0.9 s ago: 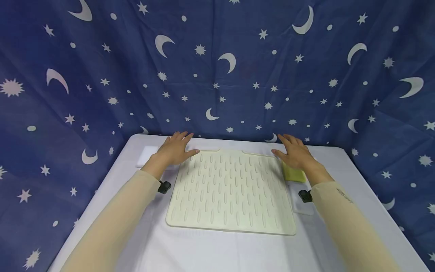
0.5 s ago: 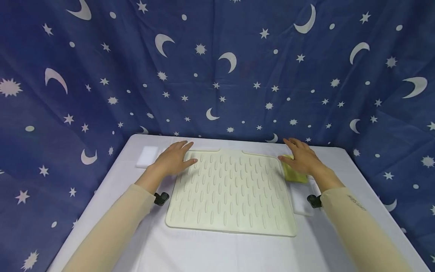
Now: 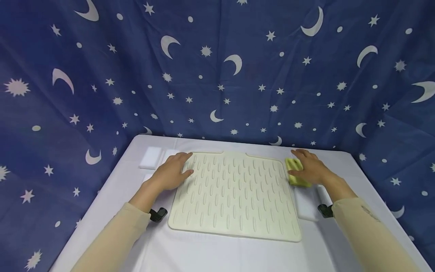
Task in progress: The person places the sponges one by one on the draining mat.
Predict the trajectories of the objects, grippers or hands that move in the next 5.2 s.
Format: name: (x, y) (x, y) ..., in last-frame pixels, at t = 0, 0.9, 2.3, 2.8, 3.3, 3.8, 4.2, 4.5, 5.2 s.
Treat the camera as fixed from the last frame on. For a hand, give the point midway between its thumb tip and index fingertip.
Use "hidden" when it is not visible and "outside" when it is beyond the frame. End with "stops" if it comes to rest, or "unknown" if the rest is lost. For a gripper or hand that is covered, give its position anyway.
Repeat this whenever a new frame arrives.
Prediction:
yellow sponge: (296, 173) (296, 173) (295, 171) (294, 172) (294, 171) (295, 171) (293, 170) (290, 170) (281, 171)
left hand: (192, 161) (184, 174) (182, 179) stops
right hand: (289, 160) (293, 163) (292, 172) (291, 172) (291, 173) (291, 171) (289, 171) (287, 171) (278, 171)

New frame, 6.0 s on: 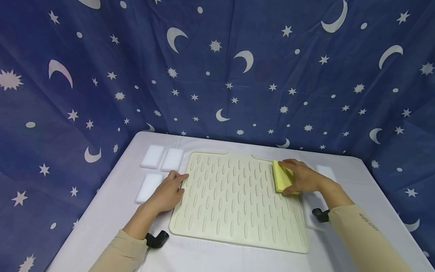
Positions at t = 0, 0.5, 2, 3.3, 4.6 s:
right hand: (279, 177) (276, 176) (269, 176) (278, 177) (298, 175)

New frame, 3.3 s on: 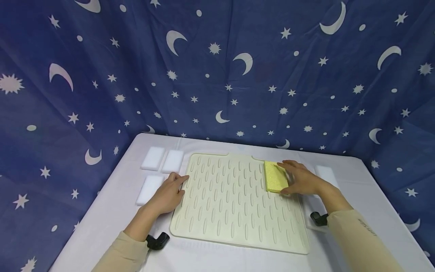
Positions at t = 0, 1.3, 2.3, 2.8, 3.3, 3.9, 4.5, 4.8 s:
right hand: (278, 178) (298, 176) (312, 177) (317, 177) stops

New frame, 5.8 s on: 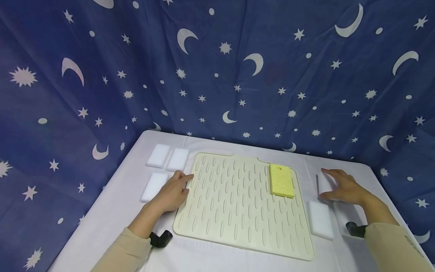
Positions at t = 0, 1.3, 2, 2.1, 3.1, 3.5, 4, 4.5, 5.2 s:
white sponge: (326, 186) (316, 188) (311, 190) (311, 190) (303, 197) (299, 200) (296, 205) (292, 209) (287, 214)
right hand: (320, 183) (307, 185) (303, 188) (303, 188) (295, 195) (291, 198) (289, 203) (285, 208) (279, 213)

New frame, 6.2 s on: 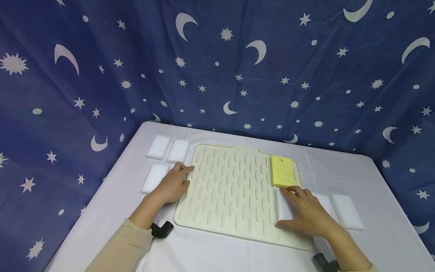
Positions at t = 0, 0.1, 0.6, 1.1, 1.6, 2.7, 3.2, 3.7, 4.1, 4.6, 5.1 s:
white sponge: (325, 205) (325, 205) (325, 205) (325, 205) (325, 205) (325, 205) (325, 205) (325, 205) (325, 205) (325, 205) (309, 206)
right hand: (277, 205) (278, 205) (277, 205) (281, 203) (290, 199) (306, 197) (310, 201) (311, 206) (311, 209) stops

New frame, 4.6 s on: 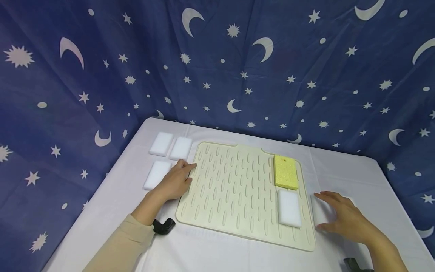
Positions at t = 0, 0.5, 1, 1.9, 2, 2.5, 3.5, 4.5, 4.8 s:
white sponge: (323, 212) (323, 211) (322, 212) (322, 211) (322, 211) (322, 207) (317, 202) (306, 193) (304, 190)
right hand: (314, 211) (313, 212) (312, 212) (313, 211) (313, 209) (314, 206) (307, 201) (295, 190) (293, 188)

